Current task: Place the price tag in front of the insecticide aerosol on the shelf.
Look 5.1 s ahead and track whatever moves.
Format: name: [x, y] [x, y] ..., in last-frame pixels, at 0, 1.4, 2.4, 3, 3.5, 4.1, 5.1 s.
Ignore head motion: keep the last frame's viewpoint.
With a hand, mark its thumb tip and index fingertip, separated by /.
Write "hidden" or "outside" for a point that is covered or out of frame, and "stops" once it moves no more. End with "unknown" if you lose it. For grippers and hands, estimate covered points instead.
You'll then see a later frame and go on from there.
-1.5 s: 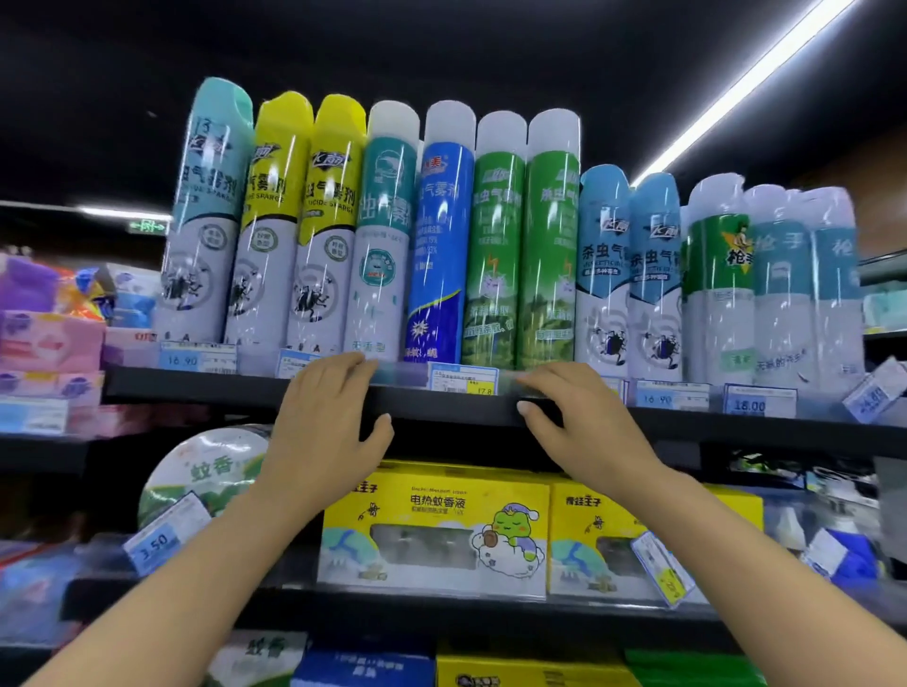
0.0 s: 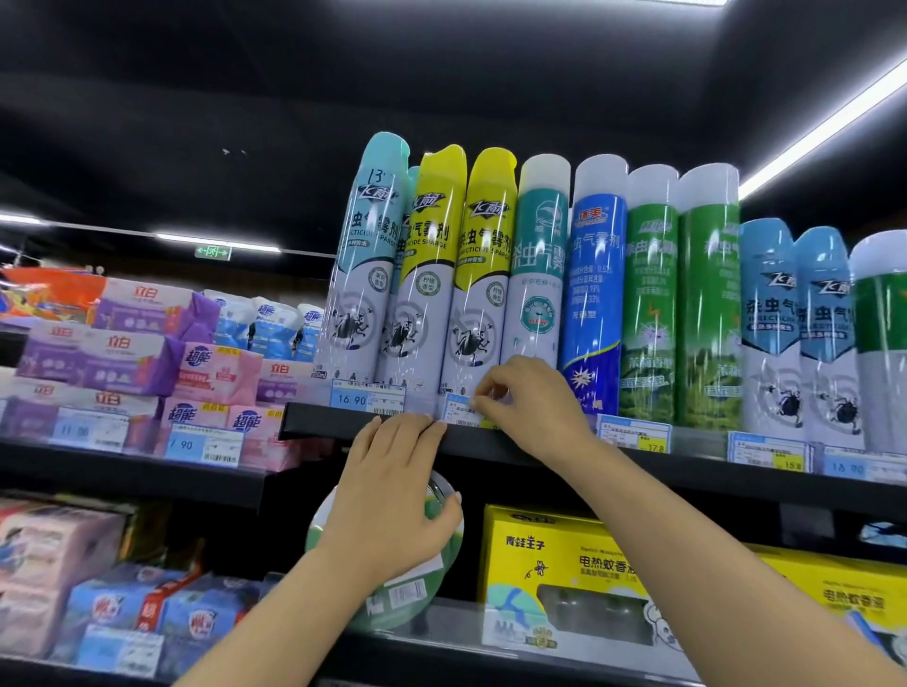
left hand: [452, 493]/[437, 434] [455, 497]/[437, 437] [663, 504]/[639, 442] outside/[894, 496] outside outside outside
right hand: [466, 396]/[475, 395] [506, 392]/[488, 377] [777, 462]/[760, 441] outside outside outside outside

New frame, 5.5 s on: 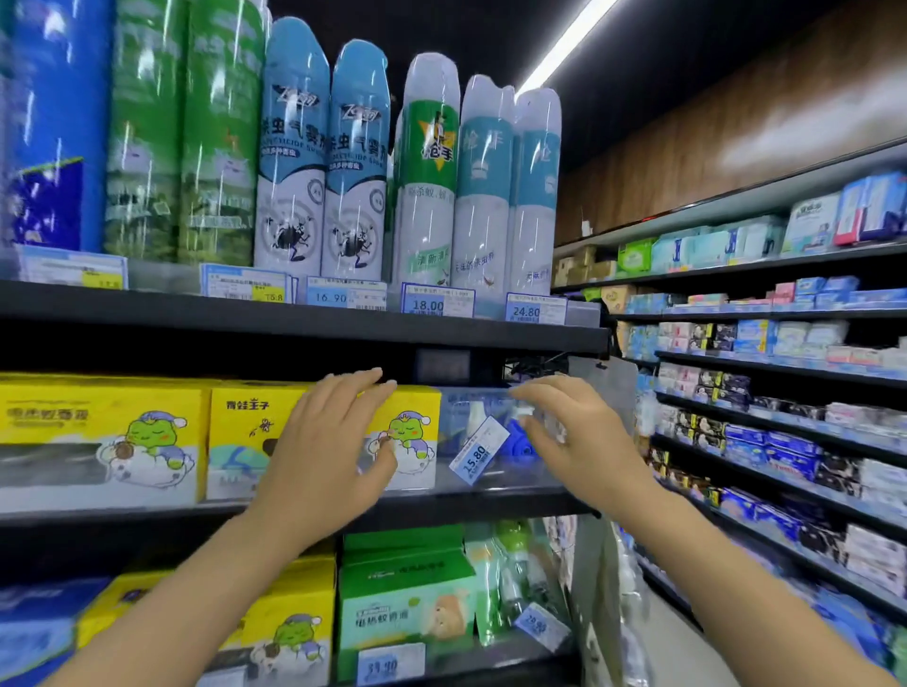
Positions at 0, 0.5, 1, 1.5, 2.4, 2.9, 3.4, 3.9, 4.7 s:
blue and white 15.80 price tag: [479, 449] [479, 449] [479, 449] [475, 451] [497, 464] [497, 471] stops
blue-edged white and yellow price tag: [334, 462] [334, 462] [334, 462] [334, 462] [334, 462] [334, 462] [334, 462] [334, 462] [305, 476]
left hand: [390, 444]/[390, 390] [403, 557]/[409, 508] [414, 543]/[413, 502] [423, 527]/[412, 500] [434, 534]/[410, 502] [435, 537]/[412, 504] [321, 535]/[305, 498] [208, 534]/[199, 511] [216, 538]/[205, 511]
right hand: [526, 418]/[513, 393] [498, 525]/[493, 495] [495, 543]/[494, 499] [500, 429]/[481, 416] [520, 459]/[496, 442] [514, 465]/[494, 447] [452, 465]/[435, 442] [370, 467]/[360, 440] [341, 465]/[306, 447]

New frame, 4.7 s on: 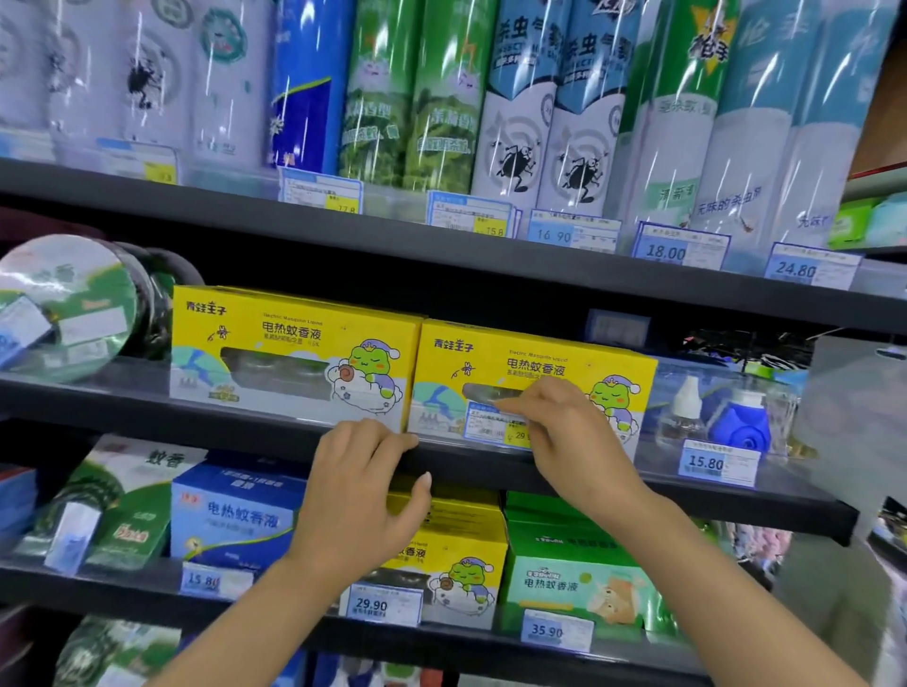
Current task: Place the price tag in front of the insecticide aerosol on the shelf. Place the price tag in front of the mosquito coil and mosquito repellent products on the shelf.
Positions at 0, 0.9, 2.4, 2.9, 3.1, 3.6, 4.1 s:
blue and white 3.50 price tag: [14, 330] [14, 330] [14, 330] [14, 330] [5, 333] [40, 356] [48, 365]
left hand: [424, 472]/[408, 443] [413, 486]/[409, 444] outside outside stops
right hand: [535, 422]/[502, 397] [539, 436]/[513, 413] [33, 398]/[52, 374] [36, 342]/[37, 316] [30, 316]/[22, 292] [64, 336]/[55, 328] [83, 357]/[71, 344]

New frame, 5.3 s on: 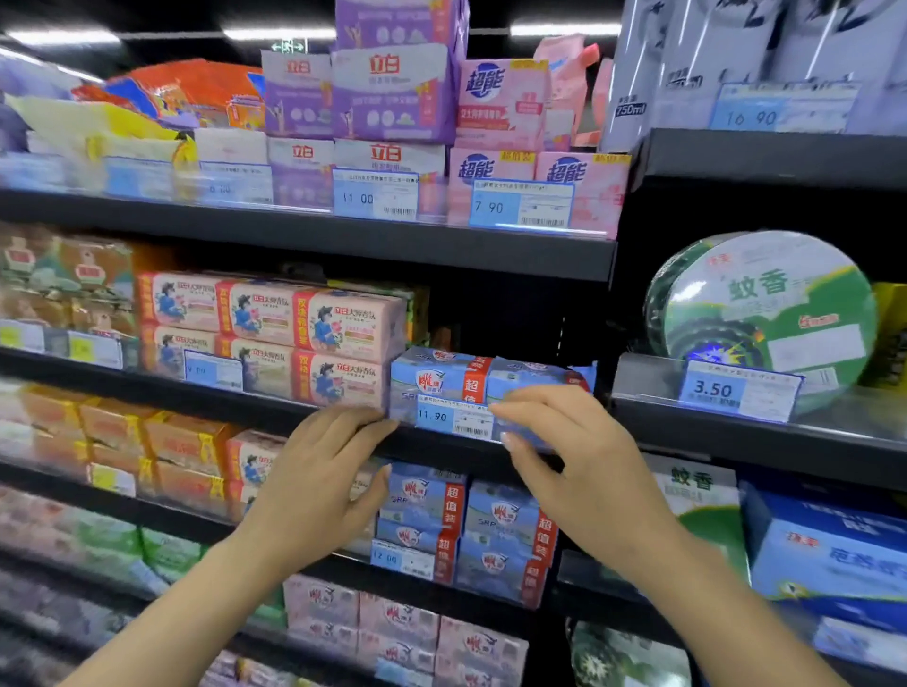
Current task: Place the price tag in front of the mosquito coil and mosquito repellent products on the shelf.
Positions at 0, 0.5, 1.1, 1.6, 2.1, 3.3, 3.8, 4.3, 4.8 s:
left hand: [386, 470]/[390, 426] [357, 479]/[365, 430] [269, 469]/[277, 424] outside outside outside outside outside outside
right hand: [509, 435]/[496, 405] [477, 454]/[469, 413] [405, 450]/[399, 414] [173, 464]/[157, 420] outside outside outside outside outside

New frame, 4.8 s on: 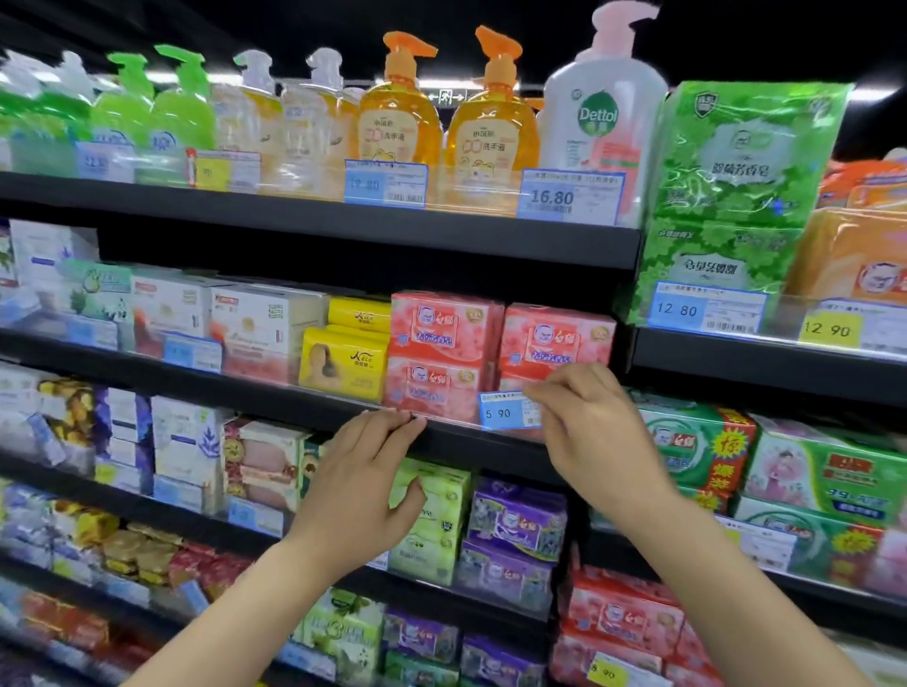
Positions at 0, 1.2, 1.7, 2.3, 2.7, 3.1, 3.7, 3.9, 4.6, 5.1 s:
left hand: [420, 478]/[417, 425] [416, 484]/[417, 426] [416, 487]/[417, 429] [404, 487]/[409, 429] [212, 478]/[221, 427] outside outside outside outside outside
right hand: [558, 415]/[535, 393] [562, 408]/[540, 393] [560, 411]/[541, 395] [524, 422]/[523, 399] [354, 435]/[357, 406] [66, 412]/[104, 380] outside outside [19, 308]/[19, 292] [17, 320]/[28, 300]

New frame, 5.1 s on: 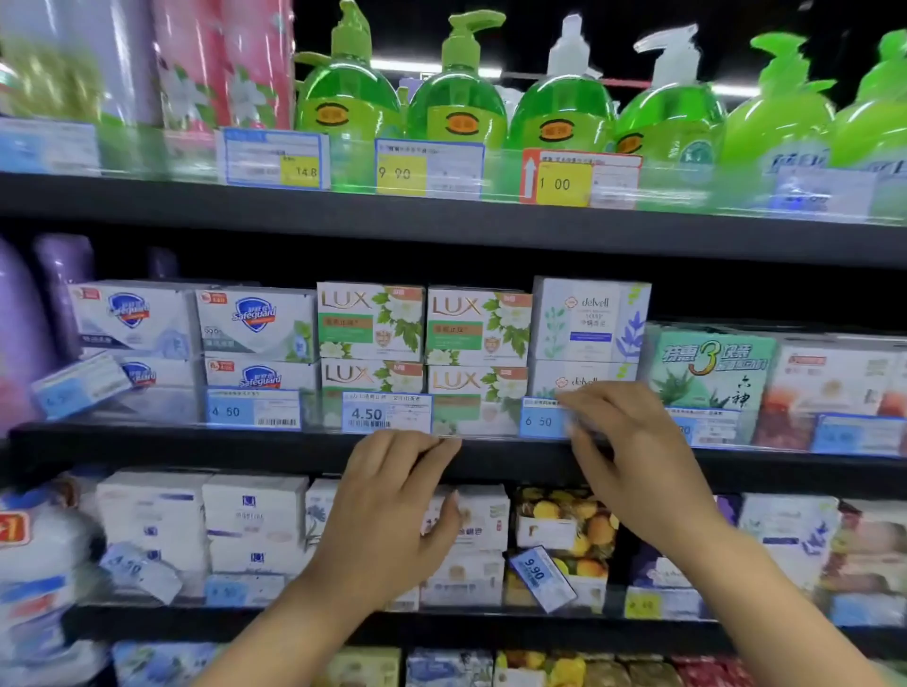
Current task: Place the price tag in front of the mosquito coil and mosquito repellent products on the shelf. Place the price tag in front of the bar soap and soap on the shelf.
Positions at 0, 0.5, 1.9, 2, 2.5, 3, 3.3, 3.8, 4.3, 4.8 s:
blue and white 6.50 price tag: [565, 421] [564, 420] hidden hidden hidden [498, 433] [498, 433] [498, 433] [498, 433] hidden
light blue and white 4.50 price tag: [81, 385] [81, 385] [81, 385] [79, 387] [114, 396] [121, 398] stops
left hand: [451, 490]/[449, 438] [450, 489]/[450, 439] [36, 499]/[52, 428] [36, 503]/[53, 431] [37, 504]/[55, 431] [38, 506]/[55, 432] [33, 508]/[54, 435] outside/[35, 569] outside/[97, 623] outside/[100, 619]
right hand: [575, 424]/[560, 392] [569, 436]/[556, 395] [133, 403]/[122, 370] [109, 393]/[103, 361] [120, 407]/[116, 372] [117, 408]/[111, 380] [121, 419]/[110, 382] [118, 598]/[120, 553] [162, 607]/[150, 565] [147, 615]/[130, 574]

